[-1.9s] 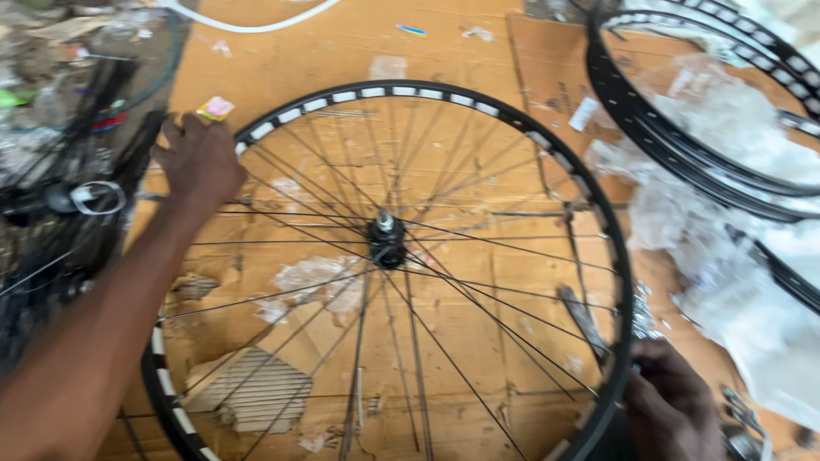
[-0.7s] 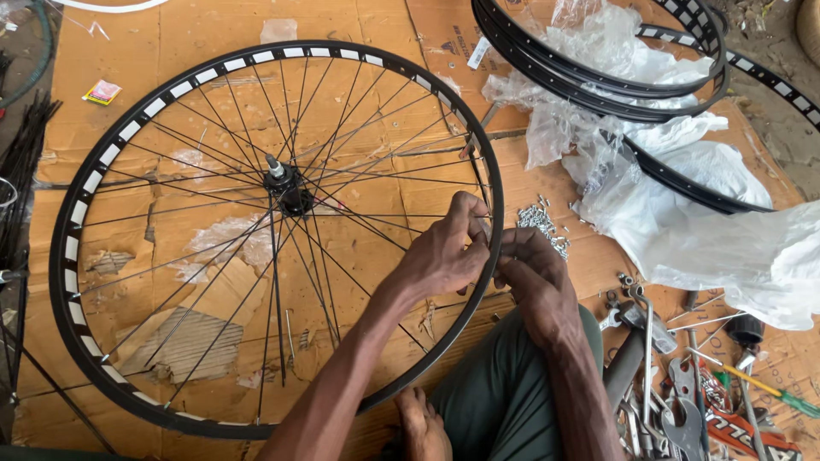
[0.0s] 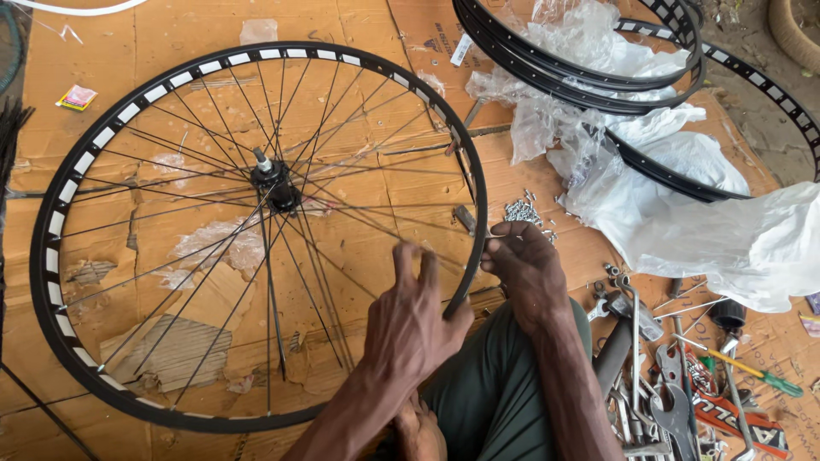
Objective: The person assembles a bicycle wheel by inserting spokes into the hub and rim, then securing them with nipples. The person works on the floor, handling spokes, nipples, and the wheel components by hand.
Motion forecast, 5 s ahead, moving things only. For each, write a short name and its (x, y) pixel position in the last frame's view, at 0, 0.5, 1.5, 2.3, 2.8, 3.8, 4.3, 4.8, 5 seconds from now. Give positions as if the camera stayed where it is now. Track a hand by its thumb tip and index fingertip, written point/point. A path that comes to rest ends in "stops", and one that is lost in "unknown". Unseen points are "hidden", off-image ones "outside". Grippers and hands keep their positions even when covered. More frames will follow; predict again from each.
small silver spoke nipples: (496, 236) hidden hidden (492, 262) (490, 264) hidden hidden (492, 267) (494, 265)
left hand: (466, 303)/(425, 255) (478, 242)/(447, 267) (453, 255)/(442, 240) (462, 248)/(458, 231) (454, 243)/(433, 264) (465, 231)/(440, 253) (466, 240)/(448, 245) (287, 224)/(278, 218) (316, 212)/(301, 214)
right hand: (491, 244)/(495, 232) (499, 257)/(491, 246) (467, 274)/(476, 268) (469, 269)/(471, 257) (466, 272)/(468, 260) (469, 266)/(474, 254) (470, 268)/(473, 256) (472, 274)/(475, 266) (472, 272)/(476, 263)

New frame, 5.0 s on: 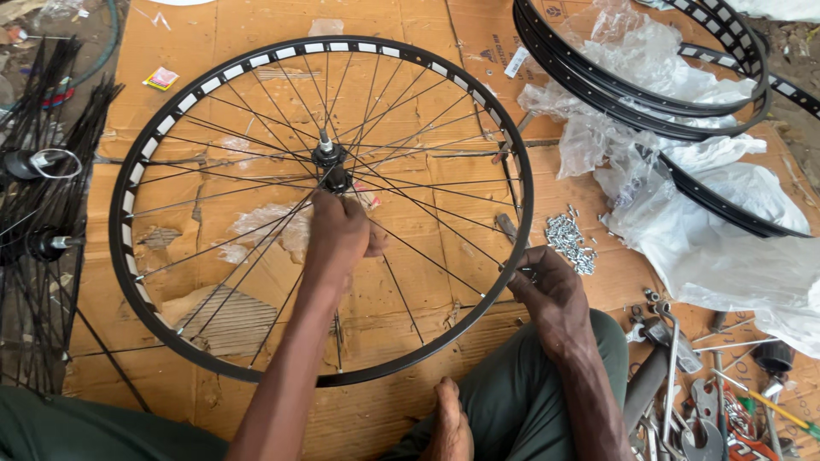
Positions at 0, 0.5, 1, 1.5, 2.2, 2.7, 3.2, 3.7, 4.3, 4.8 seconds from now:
black spoked bicycle wheel: (332, 169) (330, 166) (304, 175) (298, 168) (295, 169) (296, 170) (295, 170) (295, 170) (289, 169) (286, 168)
left hand: (363, 204)/(348, 204) (324, 160)/(321, 161) (314, 170)/(306, 171) (427, 217)/(368, 211) (468, 247)/(469, 249) (461, 235)/(456, 222) (461, 236)/(453, 223) (461, 242)/(451, 228) (466, 235)/(450, 233) (459, 239)/(450, 250)
right hand: (507, 277)/(513, 269) (509, 277)/(515, 271) (503, 232)/(499, 226) (511, 218)/(507, 210) (511, 211)/(506, 214) (509, 250)/(505, 243) (486, 265)/(489, 260) (478, 262)/(482, 258) (475, 253)/(475, 244) (466, 253)/(469, 246)

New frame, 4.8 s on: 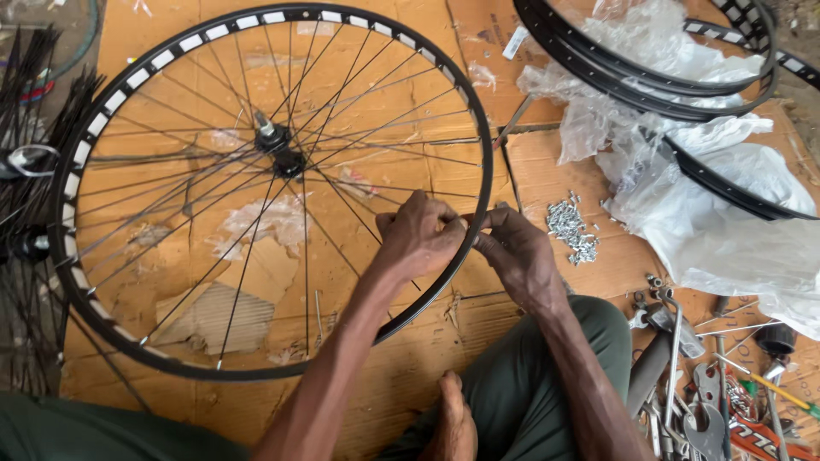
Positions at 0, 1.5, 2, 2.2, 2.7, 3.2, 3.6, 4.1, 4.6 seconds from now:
left hand: (462, 225)/(453, 236) (476, 197)/(455, 229) (420, 208)/(427, 178) (418, 205)/(407, 198) (468, 218)/(465, 211) (463, 218)/(462, 207) (463, 220)/(461, 207) (461, 219)/(459, 208) (463, 220)/(454, 208)
right hand: (470, 239)/(473, 231) (481, 229)/(483, 221) (497, 227)/(486, 217) (499, 222)/(495, 211) (505, 223)/(498, 215) (484, 238)/(490, 229) (479, 244)/(485, 241) (477, 239)/(485, 235) (472, 239)/(477, 233)

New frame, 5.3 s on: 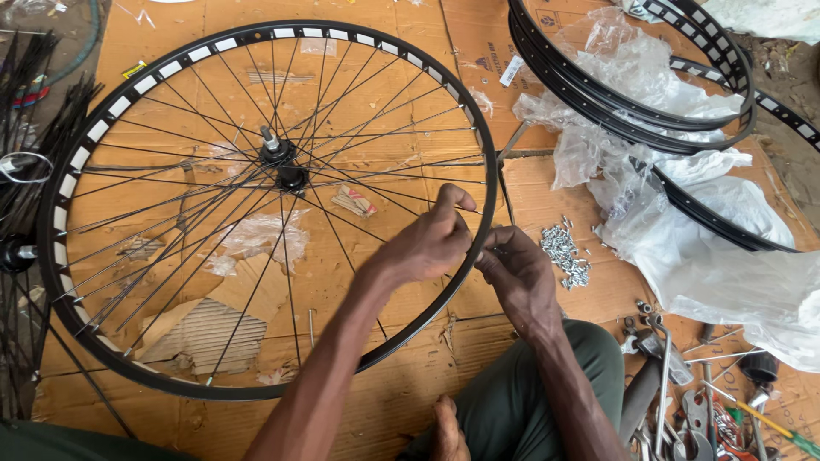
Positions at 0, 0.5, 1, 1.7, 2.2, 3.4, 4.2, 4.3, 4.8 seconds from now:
left hand: (470, 231)/(468, 205) (472, 221)/(458, 196) (473, 234)/(457, 242) (476, 221)/(452, 235) (314, 190)/(286, 158) (371, 196)/(349, 173) (463, 244)/(463, 237) (461, 239)/(465, 231) (459, 244)/(455, 228)
right hand: (475, 255)/(478, 248) (474, 254)/(477, 247) (476, 255)/(479, 243) (479, 248)/(482, 240) (508, 250)/(502, 238) (495, 232)/(491, 230) (506, 236)/(495, 226) (502, 246)/(495, 232) (475, 272)/(480, 269)

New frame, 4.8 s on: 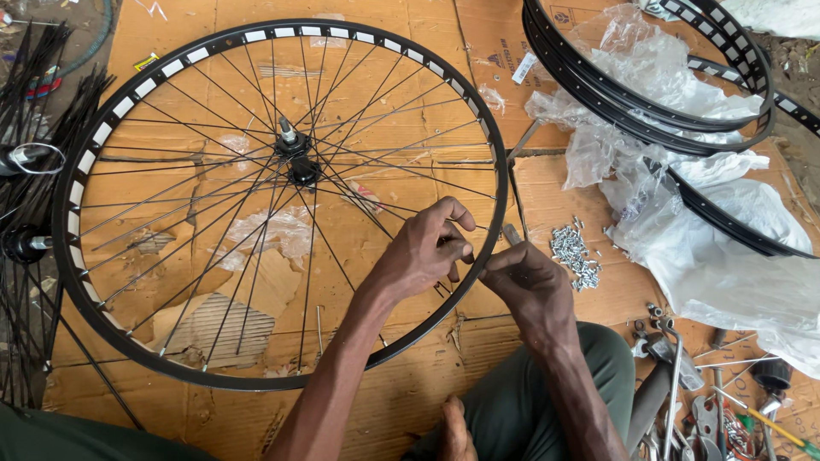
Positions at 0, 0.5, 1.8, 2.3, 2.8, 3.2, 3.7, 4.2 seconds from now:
left hand: (468, 246)/(464, 229) (469, 245)/(460, 228) (474, 229)/(453, 245) (481, 230)/(457, 255) (481, 226)/(457, 249) (364, 163)/(368, 179) (103, 115)/(97, 111) (103, 119)/(103, 116)
right hand: (484, 273)/(489, 271) (481, 266)/(487, 259) (480, 259)/(482, 246) (483, 261)/(483, 248) (487, 261)/(488, 251) (490, 263)/(488, 253) (501, 267)/(498, 256) (499, 264)/(500, 252)

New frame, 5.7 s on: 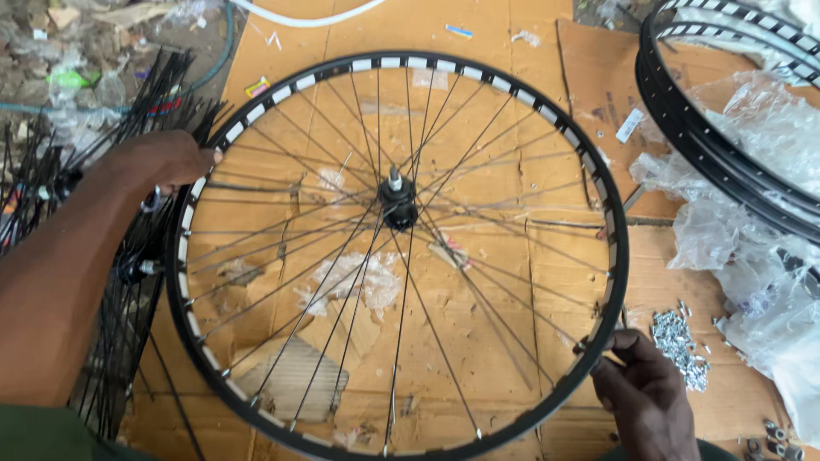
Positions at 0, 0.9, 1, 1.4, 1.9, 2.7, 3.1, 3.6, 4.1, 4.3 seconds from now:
left hand: (226, 154)/(190, 179) (260, 98)/(261, 106) (249, 108)/(267, 101) (270, 122)/(257, 91) (473, 276)/(476, 252) (549, 331)/(558, 303) (572, 292)/(573, 276) (504, 309)/(506, 285) (587, 368)/(560, 358) (587, 328)/(581, 329)
right hand: (594, 363)/(591, 347) (596, 367)/(598, 359) (584, 371)/(585, 358) (578, 367)/(576, 353) (575, 361)/(575, 351) (617, 357)/(605, 335) (610, 339)/(596, 338) (596, 345)/(590, 335) (617, 330)/(607, 327) (635, 347)/(625, 335)

